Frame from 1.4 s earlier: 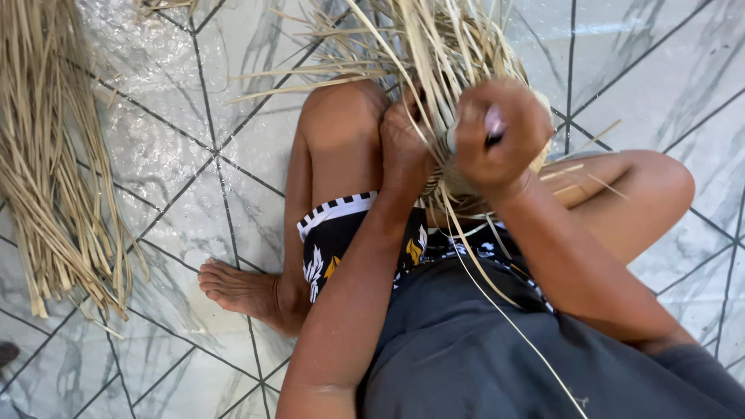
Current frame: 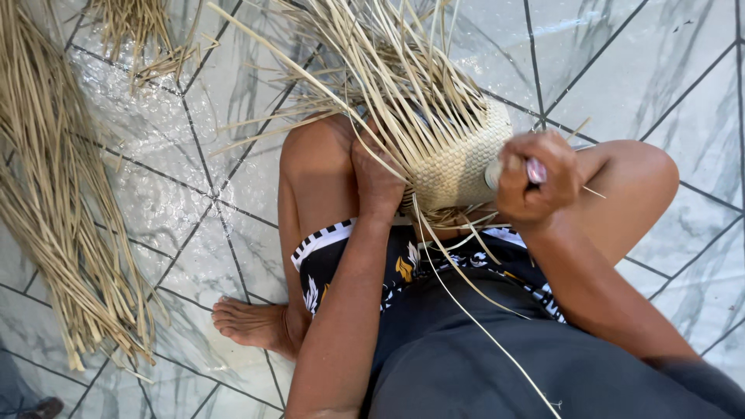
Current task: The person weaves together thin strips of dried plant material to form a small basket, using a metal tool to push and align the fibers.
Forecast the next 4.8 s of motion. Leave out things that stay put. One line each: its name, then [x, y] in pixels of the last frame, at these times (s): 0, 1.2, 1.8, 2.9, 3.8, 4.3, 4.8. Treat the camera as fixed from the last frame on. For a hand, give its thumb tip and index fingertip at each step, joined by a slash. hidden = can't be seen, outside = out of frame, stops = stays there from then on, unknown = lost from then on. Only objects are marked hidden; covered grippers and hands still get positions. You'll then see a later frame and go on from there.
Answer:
partly woven straw basket: [454, 154] [442, 164] [454, 158] [457, 157] [455, 152] [445, 153] [444, 157]
metal tool with dark body and pink tip: [514, 172] [449, 135] [538, 142] [684, 219] [646, 124] hidden hidden
left hand: [398, 127]/[397, 106] [388, 124]/[387, 105] [384, 127]/[385, 108] [413, 215]/[401, 156] [450, 218]/[450, 207] [491, 285]/[507, 261] [444, 142]/[393, 111]
right hand: [505, 147]/[509, 144] [429, 124]/[423, 123] [522, 114]/[519, 110] [698, 216]/[689, 210] [633, 119]/[640, 112] [512, 124]/[512, 118] [505, 144]/[500, 127]

